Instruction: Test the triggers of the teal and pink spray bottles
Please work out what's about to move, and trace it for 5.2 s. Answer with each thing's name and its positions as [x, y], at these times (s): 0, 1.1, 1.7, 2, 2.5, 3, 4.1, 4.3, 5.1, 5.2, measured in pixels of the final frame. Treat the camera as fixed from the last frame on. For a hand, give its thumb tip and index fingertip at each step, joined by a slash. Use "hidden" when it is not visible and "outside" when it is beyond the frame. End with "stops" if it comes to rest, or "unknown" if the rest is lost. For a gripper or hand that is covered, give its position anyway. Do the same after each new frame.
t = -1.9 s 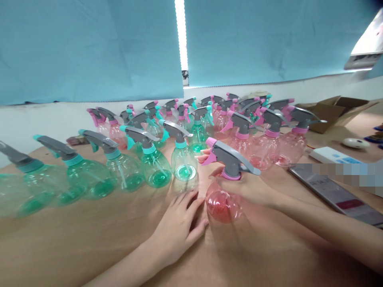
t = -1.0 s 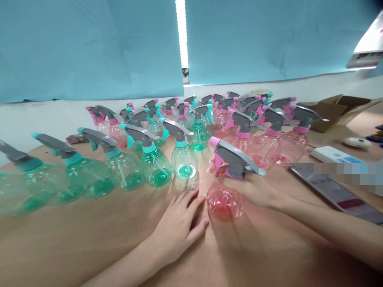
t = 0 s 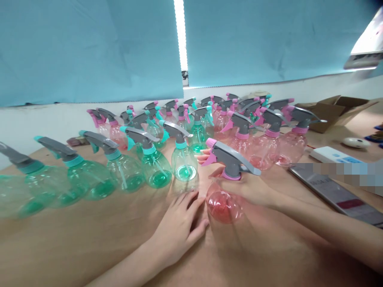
right hand: [219, 183]/[222, 182] [220, 183]/[220, 183] [221, 182]/[224, 184] [221, 181]/[221, 181] [220, 182]/[214, 178] [217, 182]/[201, 162] [219, 182]/[202, 169] [219, 182]/[204, 171] [220, 180]/[216, 173] [221, 181]/[219, 176]

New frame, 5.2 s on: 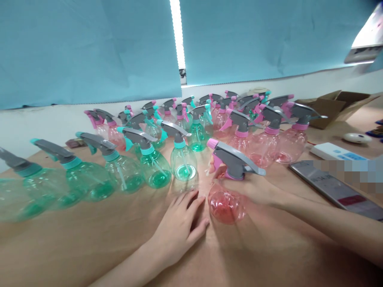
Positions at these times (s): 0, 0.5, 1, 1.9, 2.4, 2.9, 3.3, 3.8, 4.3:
pink spray bottle: [230, 187] [228, 187] [229, 187] [221, 174] [211, 152] [209, 148] stops
pink spray bottle: [240, 140] [240, 140] [240, 140] [240, 140] [240, 140] [240, 140] [240, 140] [240, 143] [238, 189]
left hand: [206, 220]/[207, 199] [205, 219]/[207, 198] [205, 216]/[206, 198] [206, 218]/[207, 198] [204, 219]/[206, 199] [203, 215]/[207, 197] [211, 211]/[218, 196] [232, 217]/[240, 204] [232, 227]/[214, 181]
right hand: [220, 180]/[218, 176] [217, 181]/[201, 164] [213, 178]/[208, 165] [219, 184]/[224, 165] [209, 157]/[214, 141] [230, 153]/[229, 144] [246, 146]/[249, 136] [235, 150]/[240, 137] [232, 197]/[237, 187]

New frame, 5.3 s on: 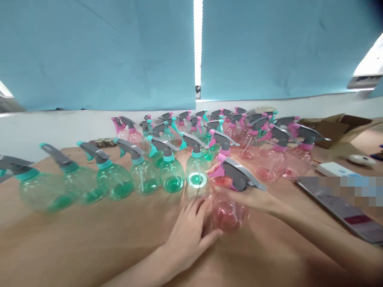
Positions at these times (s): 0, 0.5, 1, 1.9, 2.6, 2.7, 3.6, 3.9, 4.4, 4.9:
pink spray bottle: [232, 197] [237, 189] [242, 190] stops
left hand: [220, 233]/[214, 199] [212, 228]/[212, 204] stops
right hand: [218, 186]/[209, 173] [232, 184]/[236, 187] [235, 185]/[241, 184] [228, 181]/[230, 182] [226, 183]/[231, 182] [226, 183]/[231, 184] [233, 186]/[235, 184] [231, 184]/[229, 180] [228, 184]/[223, 182] [228, 183]/[226, 182]

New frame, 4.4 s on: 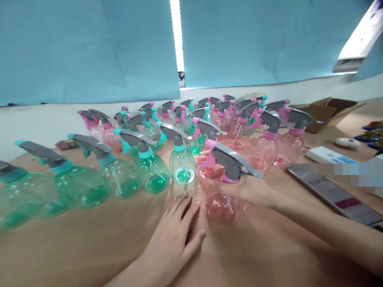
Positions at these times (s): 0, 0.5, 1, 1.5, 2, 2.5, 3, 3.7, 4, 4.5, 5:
right hand: [214, 181]/[209, 179] [214, 180]/[212, 179] [215, 180]/[213, 179] [215, 180]/[208, 179] [216, 180]/[216, 178] [220, 181]/[219, 180] [210, 178]/[206, 172] [216, 178]/[220, 179] stops

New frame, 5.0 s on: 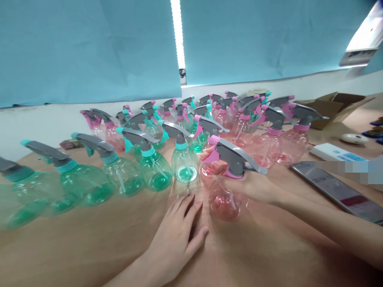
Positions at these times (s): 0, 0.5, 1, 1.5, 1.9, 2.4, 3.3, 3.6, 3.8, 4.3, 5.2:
pink spray bottle: [230, 185] [233, 186] [231, 185] [231, 186] [230, 186] [231, 186] [232, 186] [234, 186] [233, 186] [231, 185] [240, 178]
left hand: [203, 226]/[203, 203] [204, 227]/[203, 202] [204, 227]/[203, 203] [204, 227]/[203, 203] [204, 226]/[204, 203] [204, 227]/[203, 203] [204, 227]/[203, 203] [205, 227]/[203, 203] [204, 227]/[203, 203] [204, 227]/[203, 203] [213, 218]/[212, 198]
right hand: [221, 176]/[223, 177] [225, 178]/[224, 180] [221, 177]/[213, 172] [217, 176]/[215, 173] [218, 175]/[218, 176] [219, 175]/[218, 174] [223, 176]/[221, 175] [225, 177]/[235, 179] [224, 177]/[225, 175] [216, 176]/[208, 166] [239, 186]/[239, 171]

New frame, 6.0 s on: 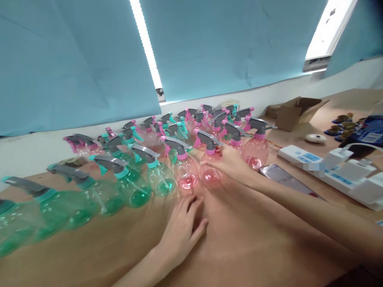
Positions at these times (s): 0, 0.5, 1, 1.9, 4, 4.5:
pink spray bottle: [233, 146] [233, 146] [233, 146] [245, 166] [176, 215] [174, 214]
left hand: [203, 219]/[204, 202] [206, 217]/[207, 199] [221, 216]/[225, 199] [223, 222]/[225, 202] [168, 246]/[167, 216] [168, 244]/[168, 216]
right hand: [204, 161]/[209, 150] [203, 160]/[208, 147] [245, 154]/[246, 147] [243, 171]/[245, 161] [174, 208]/[164, 207] [171, 209]/[153, 198]

